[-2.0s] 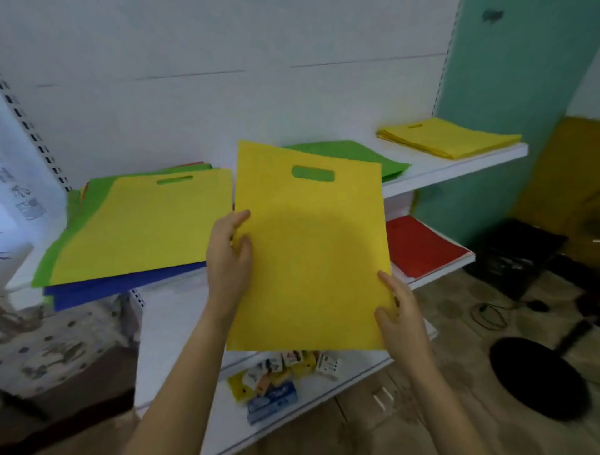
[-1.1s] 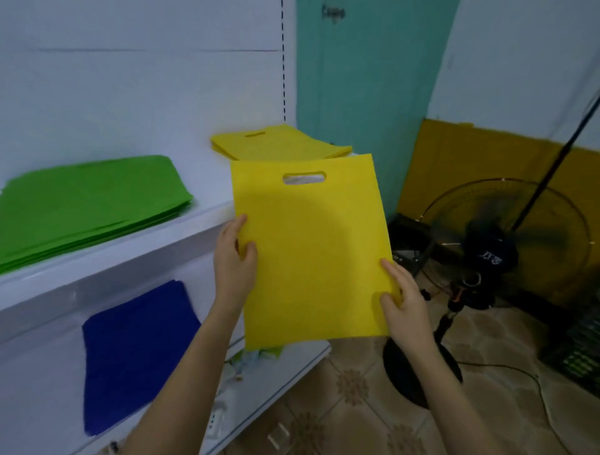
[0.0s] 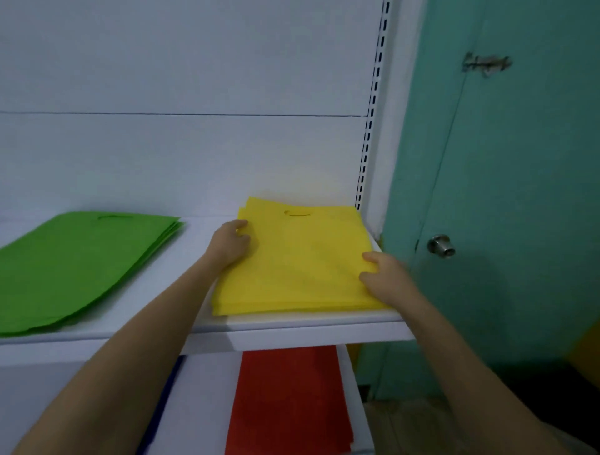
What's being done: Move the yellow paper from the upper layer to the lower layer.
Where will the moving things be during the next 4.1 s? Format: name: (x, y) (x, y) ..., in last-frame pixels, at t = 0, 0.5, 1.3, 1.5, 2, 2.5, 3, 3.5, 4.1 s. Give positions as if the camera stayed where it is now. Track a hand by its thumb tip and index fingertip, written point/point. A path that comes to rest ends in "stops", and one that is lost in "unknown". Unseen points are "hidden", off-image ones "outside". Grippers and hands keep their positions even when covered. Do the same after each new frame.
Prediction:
left hand: (245, 235)/(243, 219) (224, 225)/(213, 204) outside outside outside outside outside outside outside
right hand: (361, 272)/(362, 251) (317, 244)/(324, 208) outside outside outside outside outside outside outside

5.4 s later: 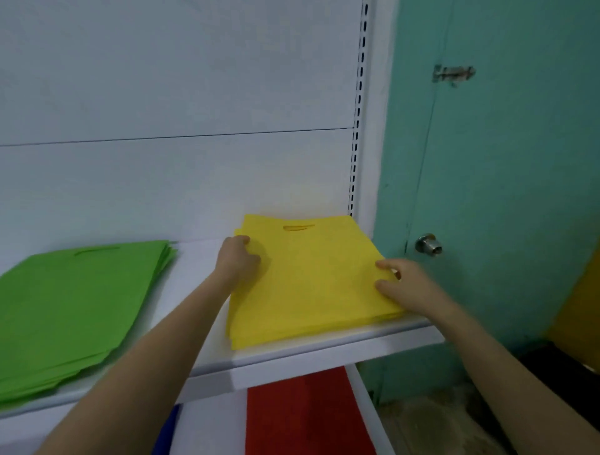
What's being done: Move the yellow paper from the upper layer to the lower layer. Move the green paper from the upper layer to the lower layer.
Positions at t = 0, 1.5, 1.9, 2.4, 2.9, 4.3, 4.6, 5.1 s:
yellow paper bag: (311, 275) hidden hidden hidden (293, 273) stops
green paper bags: outside outside outside outside outside outside outside (52, 318)
right hand: (374, 281)/(373, 258) outside outside outside outside outside outside (86, 332)/(117, 305)

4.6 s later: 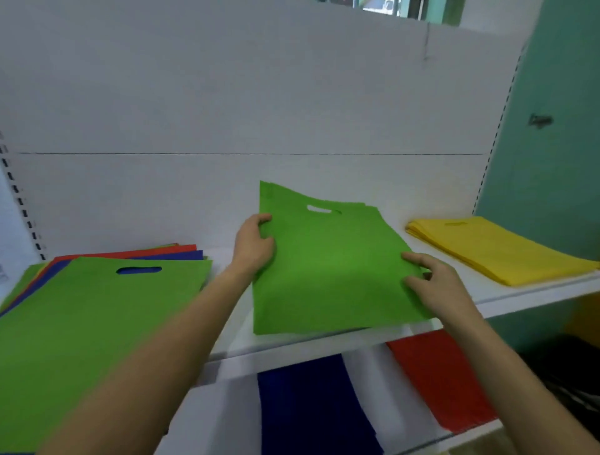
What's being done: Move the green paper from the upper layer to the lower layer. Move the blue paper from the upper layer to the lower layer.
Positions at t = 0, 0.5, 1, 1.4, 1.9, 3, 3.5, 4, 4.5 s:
green paper bags: (330, 265) (349, 275) (363, 270) (363, 270) (363, 270) (363, 270) hidden hidden hidden
green paper bag: (80, 333) (80, 333) (80, 333) (120, 339) (131, 344) (238, 296) (348, 268) (351, 276) (359, 275)
left hand: (265, 239)/(266, 214) (300, 262)/(290, 249) (191, 250)/(189, 234) (29, 306)/(37, 283) (42, 332)/(45, 293) (153, 250)/(159, 224) (295, 240)/(288, 223) (294, 249)/(287, 238) (91, 278)/(88, 261)
right hand: (406, 280)/(397, 255) (410, 277)/(406, 263) (276, 282)/(270, 257) (145, 340)/(150, 306) (117, 373)/(174, 332) (307, 321)/(296, 285) (425, 271)/(411, 252) (404, 257)/(397, 242) (217, 300)/(215, 274)

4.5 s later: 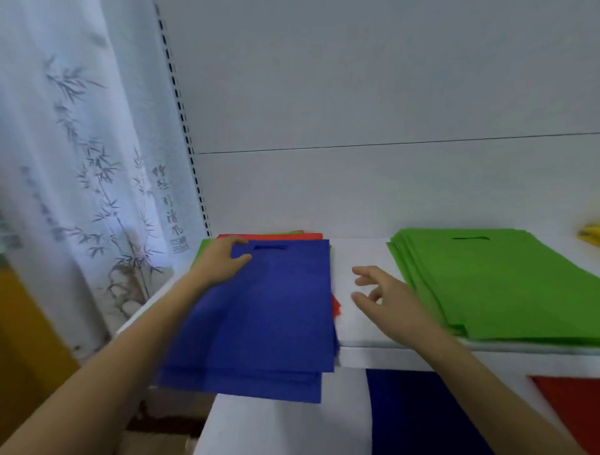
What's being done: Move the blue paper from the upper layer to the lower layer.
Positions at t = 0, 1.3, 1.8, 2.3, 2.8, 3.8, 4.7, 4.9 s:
blue paper bags: (262, 305) (262, 314) (276, 352) outside outside (436, 430) outside outside
left hand: (248, 254)/(245, 240) (224, 288)/(220, 258) (222, 287)/(232, 265) outside outside (385, 430)/(372, 408) (236, 419)/(246, 374) (190, 320)/(195, 292)
right hand: (352, 289)/(349, 264) (322, 344)/(342, 321) (353, 417)/(357, 376) outside outside outside (354, 429)/(347, 384) (323, 366)/(328, 334)

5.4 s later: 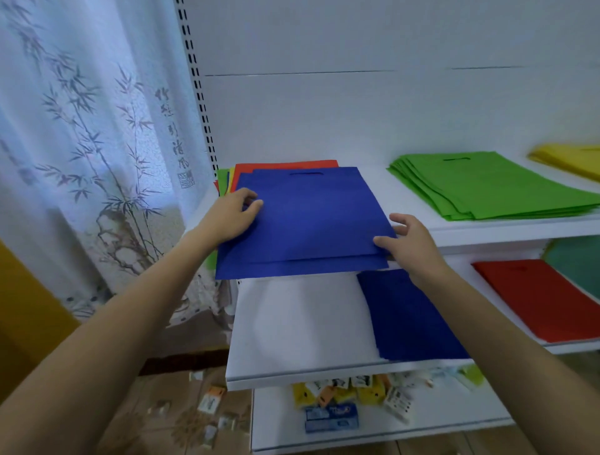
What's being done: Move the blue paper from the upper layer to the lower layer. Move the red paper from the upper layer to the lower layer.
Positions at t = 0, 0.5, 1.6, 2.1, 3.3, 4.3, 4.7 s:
blue paper bags: (307, 220) (314, 230) (327, 239) (377, 254) (428, 323) (417, 318) (417, 318)
left hand: (259, 200)/(254, 194) (262, 210)/(259, 198) (270, 207)/(275, 180) (318, 233)/(342, 191) (391, 309)/(392, 291) (419, 323)/(405, 301) (319, 221)/(316, 201)
right hand: (375, 235)/(387, 213) (382, 246)/(392, 230) (385, 258)/(386, 227) (477, 283)/(478, 252) (486, 333)/(482, 318) (479, 355)/(459, 325) (424, 225)/(408, 205)

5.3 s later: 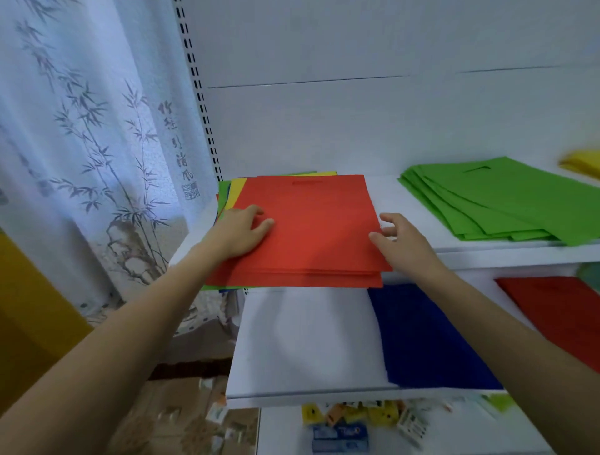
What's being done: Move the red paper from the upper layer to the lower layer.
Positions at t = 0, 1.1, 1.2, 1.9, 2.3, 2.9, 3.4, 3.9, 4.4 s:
red paper bags: (305, 230) (323, 243) (324, 243) outside outside outside (597, 323) (587, 320) (587, 320)
left hand: (270, 221)/(260, 214) (275, 213)/(268, 195) (274, 213)/(272, 193) (511, 335)/(513, 298) outside outside (570, 321)/(542, 303) outside/(575, 334) outside
right hand: (369, 229)/(376, 211) (392, 244)/(396, 221) (396, 247)/(395, 218) outside outside outside outside outside outside

